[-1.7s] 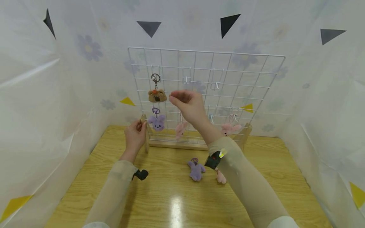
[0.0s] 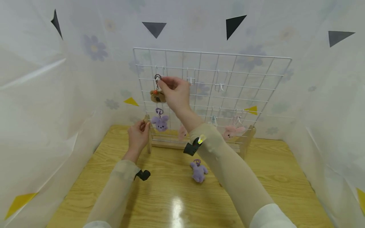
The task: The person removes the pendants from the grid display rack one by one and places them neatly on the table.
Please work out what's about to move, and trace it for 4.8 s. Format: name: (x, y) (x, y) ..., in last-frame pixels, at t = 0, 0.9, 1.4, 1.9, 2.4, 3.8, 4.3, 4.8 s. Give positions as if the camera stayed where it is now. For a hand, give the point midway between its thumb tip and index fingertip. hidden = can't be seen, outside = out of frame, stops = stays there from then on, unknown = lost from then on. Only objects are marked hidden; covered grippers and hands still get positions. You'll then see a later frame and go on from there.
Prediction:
brown capybara plush keychain: (158, 96) (157, 98) (156, 101) (158, 107) (161, 119) (170, 146) (171, 155) (169, 162)
right hand: (160, 81) (159, 80) (158, 83) (160, 90) (164, 102) (175, 133) (175, 144) (174, 151)

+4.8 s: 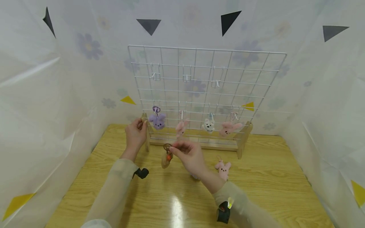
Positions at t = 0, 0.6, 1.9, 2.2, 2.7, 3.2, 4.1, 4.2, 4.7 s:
brown capybara plush keychain: (167, 160) (168, 166) (172, 176) (172, 174) (169, 173) (167, 167) stops
right hand: (172, 149) (173, 157) (177, 167) (176, 165) (171, 159) (171, 156) (174, 155) (174, 154) (179, 149)

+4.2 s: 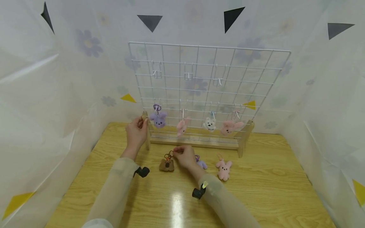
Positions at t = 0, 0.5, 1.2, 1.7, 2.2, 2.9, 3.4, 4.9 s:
right hand: (175, 152) (180, 148) (191, 141) (206, 132) (219, 129) (233, 126) (241, 123) (238, 114)

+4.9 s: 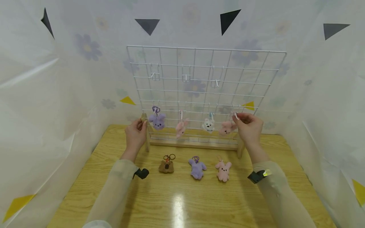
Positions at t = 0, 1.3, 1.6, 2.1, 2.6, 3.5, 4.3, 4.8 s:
pink bunny plush keychain: (228, 128) (231, 130) (231, 130) (231, 133) (234, 137) (238, 152) (238, 168) (237, 181)
right hand: (236, 115) (240, 116) (240, 117) (242, 120) (245, 124) (250, 141) (248, 159) (247, 172)

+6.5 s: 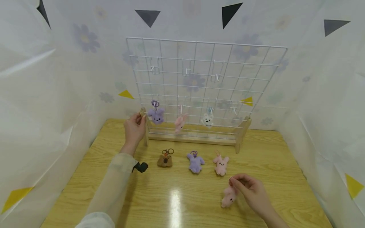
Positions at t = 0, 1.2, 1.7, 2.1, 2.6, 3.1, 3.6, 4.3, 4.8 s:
pink bunny plush keychain: (229, 196) (220, 195) stops
right hand: (234, 180) (221, 177) (223, 176) (225, 169) (224, 153) (222, 138) (220, 126) (213, 115) (210, 113)

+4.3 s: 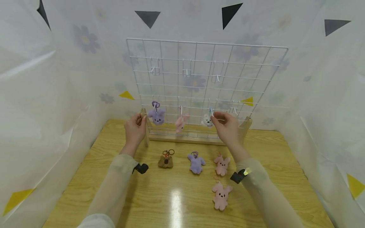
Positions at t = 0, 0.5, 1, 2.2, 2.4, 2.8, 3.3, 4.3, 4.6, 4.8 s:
white puppy plush keychain: (206, 120) (203, 120) (201, 119) (204, 120) (203, 120) (203, 120) (205, 122) (205, 127) (206, 128) (207, 130)
right hand: (214, 116) (210, 114) (209, 113) (209, 111) (208, 111) (209, 111) (210, 115) (210, 120) (211, 121) (212, 124)

